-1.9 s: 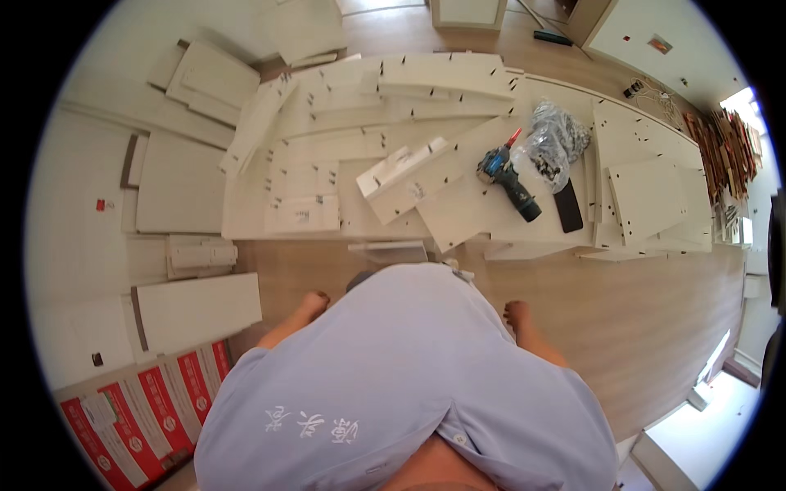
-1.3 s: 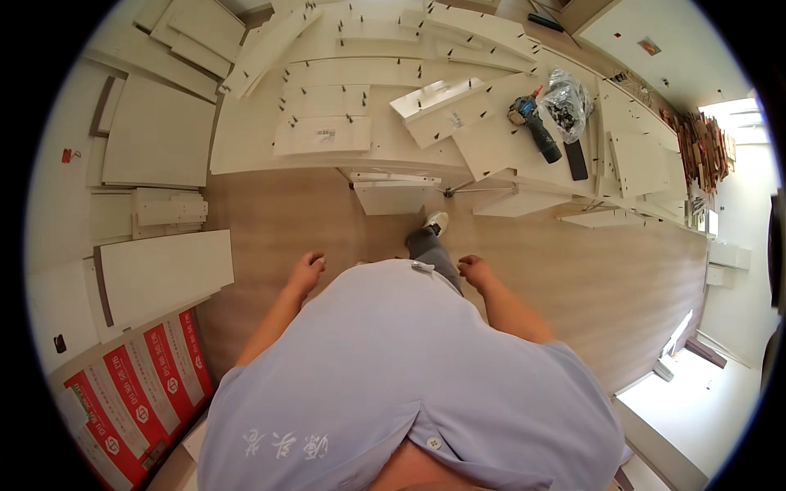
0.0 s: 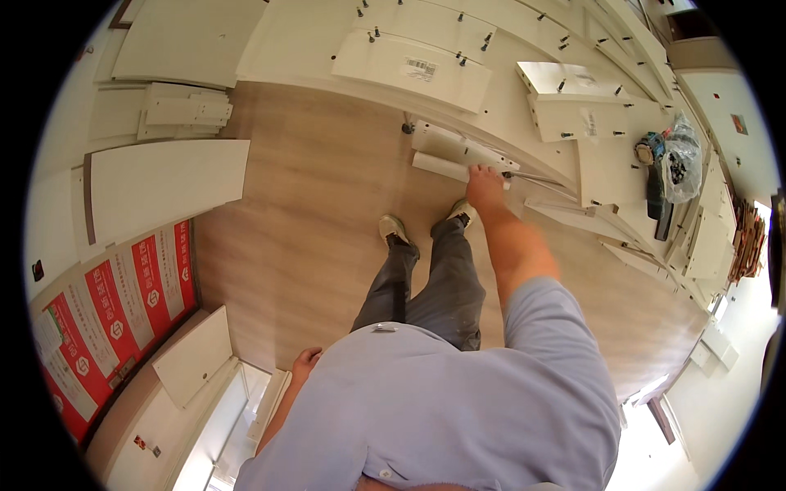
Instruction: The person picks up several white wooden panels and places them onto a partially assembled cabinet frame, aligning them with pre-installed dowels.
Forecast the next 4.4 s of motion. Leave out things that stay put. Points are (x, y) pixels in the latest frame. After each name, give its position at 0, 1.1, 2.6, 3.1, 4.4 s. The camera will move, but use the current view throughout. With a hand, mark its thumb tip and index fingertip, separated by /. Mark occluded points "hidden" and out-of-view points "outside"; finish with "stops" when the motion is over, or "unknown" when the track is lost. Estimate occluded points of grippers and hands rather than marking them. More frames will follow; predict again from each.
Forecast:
white rectangular panel: (452, 169) (463, 204) hidden hidden hidden
white panel with single corner holes: (571, 218) (571, 218) hidden (568, 244) (487, 296)
left hand: (320, 355)/(319, 350) (315, 332)/(313, 326) (362, 283)/(358, 273) (353, 272)/(350, 267) (253, 188)/(253, 173)
right hand: (474, 184)/(473, 170) (464, 219)/(464, 221) (583, 232)/(590, 223) (569, 257)/(567, 255) outside

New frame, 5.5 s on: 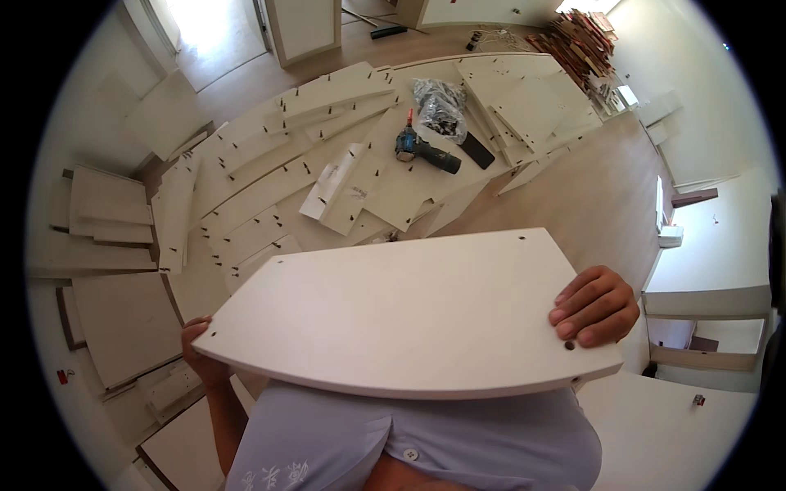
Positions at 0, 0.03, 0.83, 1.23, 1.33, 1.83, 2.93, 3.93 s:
white panel with single corner holes: (405, 313) (413, 312) (416, 303) (405, 310) (405, 313) (393, 341) (354, 383) (434, 449)
left hand: (217, 332)/(206, 328) (223, 331)/(213, 328) (372, 378)/(357, 369) (393, 380)/(387, 375) (396, 378)/(391, 372) (400, 421)/(393, 422) (291, 461)/(287, 440) outside
right hand: (593, 348)/(582, 331) (598, 344)/(586, 322) (540, 219)/(526, 222) (508, 217)/(498, 222) (499, 219)/(491, 223) (487, 250)/(474, 249) (488, 368)/(469, 334) (496, 390)/(489, 375)

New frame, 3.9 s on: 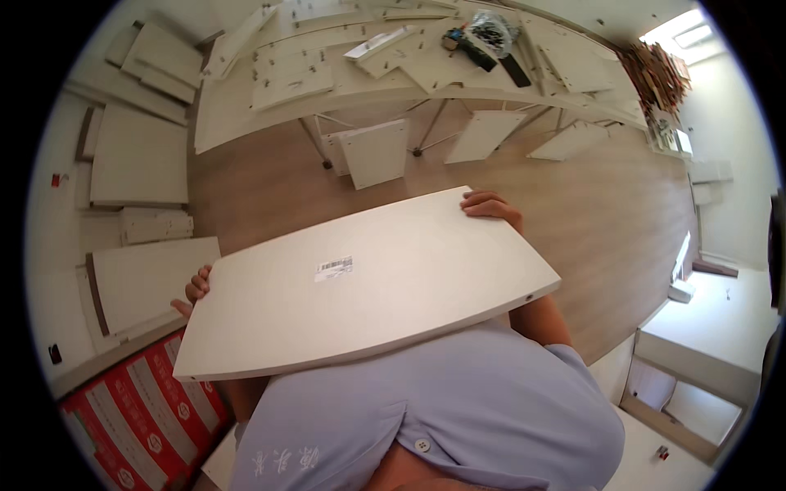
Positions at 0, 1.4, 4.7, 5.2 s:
white panel with single corner holes: (368, 282) (378, 252) hidden hidden
left hand: (175, 302)/(203, 301) (248, 253)/(262, 239) unknown
right hand: (471, 235)/(469, 215) (458, 256)/(445, 238) (571, 113)/(568, 117) (572, 95)/(567, 98)

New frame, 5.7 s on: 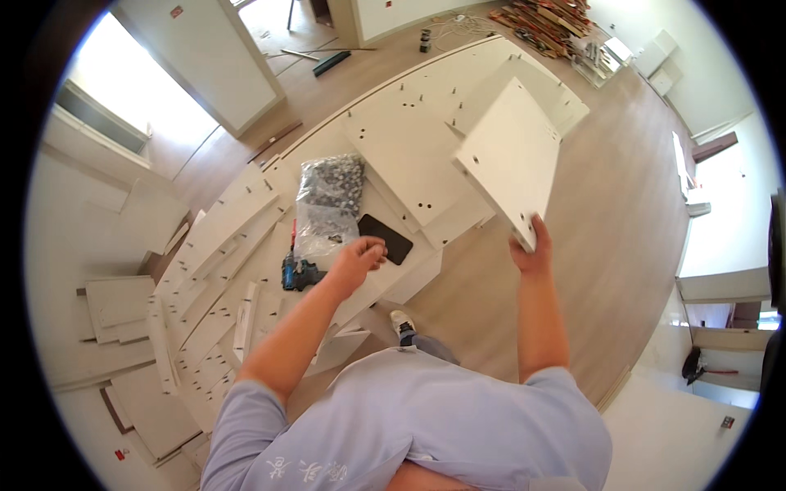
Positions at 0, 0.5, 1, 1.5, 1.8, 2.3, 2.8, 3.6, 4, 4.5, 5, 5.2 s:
white panel with drilled holes: (512, 157) (592, 257) (556, 208) (465, 142) (442, 135) (430, 149) stops
white panel with paired corner holes: (403, 153) (415, 151) (412, 146) (198, 296) (204, 409) (230, 439) (195, 395) (152, 388) (164, 334) (144, 353) (141, 316) (143, 342)
left hand: (377, 247)/(381, 245) (392, 173)/(388, 184) (394, 143)/(391, 147) (180, 339)/(174, 322) (214, 452)/(207, 436) (244, 477)/(240, 461) (209, 433)/(205, 415) (149, 386)/(159, 392) (208, 408)/(213, 410) (231, 423)/(236, 425) (158, 406)/(139, 389) (154, 370)/(144, 352)
right hand: (534, 218)/(529, 216) (592, 340)/(590, 325) (569, 291)/(565, 280) (479, 186)/(475, 183) (447, 173)/(445, 173) (447, 191)/(451, 196) (360, 291)/(360, 278) (205, 372)/(202, 358) (186, 349)/(187, 336) (145, 338)/(138, 320) (144, 302)/(134, 286) (164, 302)/(156, 289)

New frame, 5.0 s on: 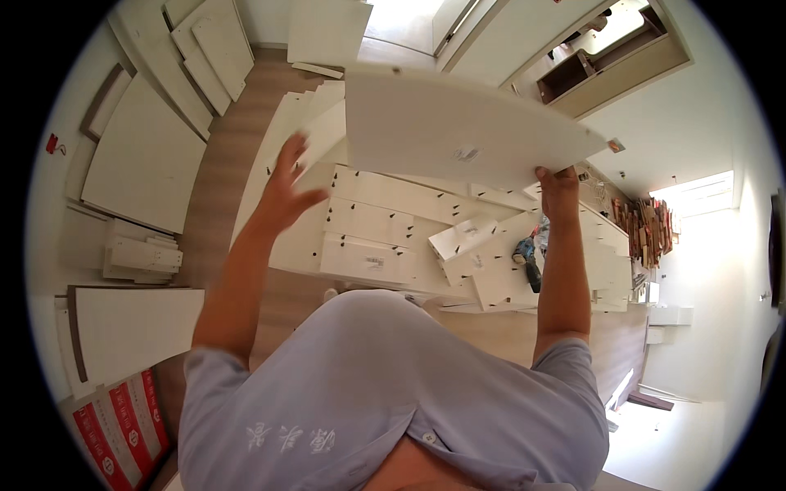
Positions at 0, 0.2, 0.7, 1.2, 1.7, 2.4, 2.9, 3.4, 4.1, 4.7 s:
white panel with paired corner holes: (461, 133) (438, 145) (415, 160) (415, 159) (416, 159) (412, 158) (408, 158) (410, 166) (411, 167) (421, 178)
left hand: (327, 190)/(300, 135) (362, 157)/(363, 128) (354, 161)/(360, 143) (355, 157)/(359, 142) (356, 157)/(359, 141) (355, 157)/(357, 136) (350, 156)/(352, 138) (347, 162)/(350, 151) (299, 173)/(296, 165) (385, 164)/(396, 138)
right hand: (535, 167)/(541, 149) (501, 169)/(506, 156) (467, 184)/(471, 176) (465, 183)/(468, 175) (467, 184)/(470, 175) (460, 181)/(463, 173) (458, 185)/(461, 177) (464, 188)/(470, 179) (471, 251)/(477, 241) (435, 357)/(438, 352)

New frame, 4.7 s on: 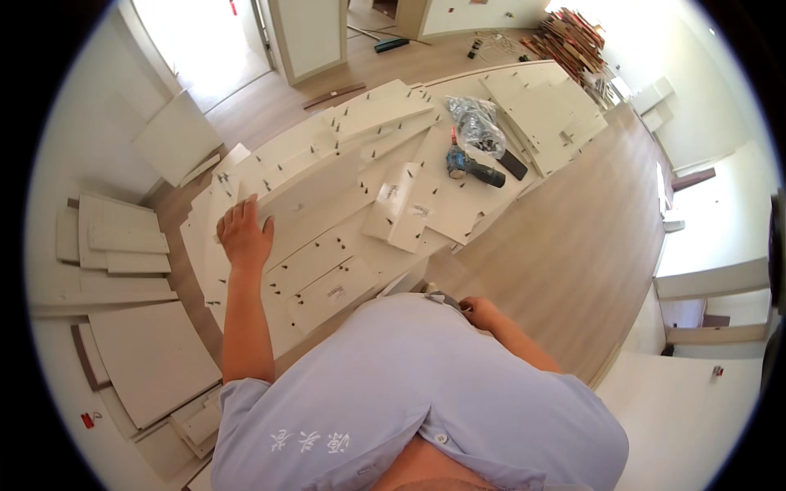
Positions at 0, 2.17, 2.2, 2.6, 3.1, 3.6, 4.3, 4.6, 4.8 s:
white panel with paired corner holes: (307, 196) (332, 184) (332, 184) (301, 204) (298, 200) (301, 197) (294, 197) (295, 200) (299, 201)
narrow white panel with dowels: (392, 200) (436, 229) (430, 223) (403, 150) (375, 159) (366, 155) (342, 161) (346, 162) (348, 159)
left hand: (266, 221)/(253, 196) (415, 223)/(411, 210) (412, 220)/(408, 207) (266, 218)/(254, 206) (266, 207)/(254, 205) (263, 207)/(251, 202) (255, 209)/(243, 201) stops
right hand: (459, 314)/(460, 306) (456, 235)/(442, 219) (452, 234)/(440, 220) (405, 164)/(403, 161) (376, 175)/(380, 172) (374, 177)/(374, 167) (364, 182)/(362, 164) stops

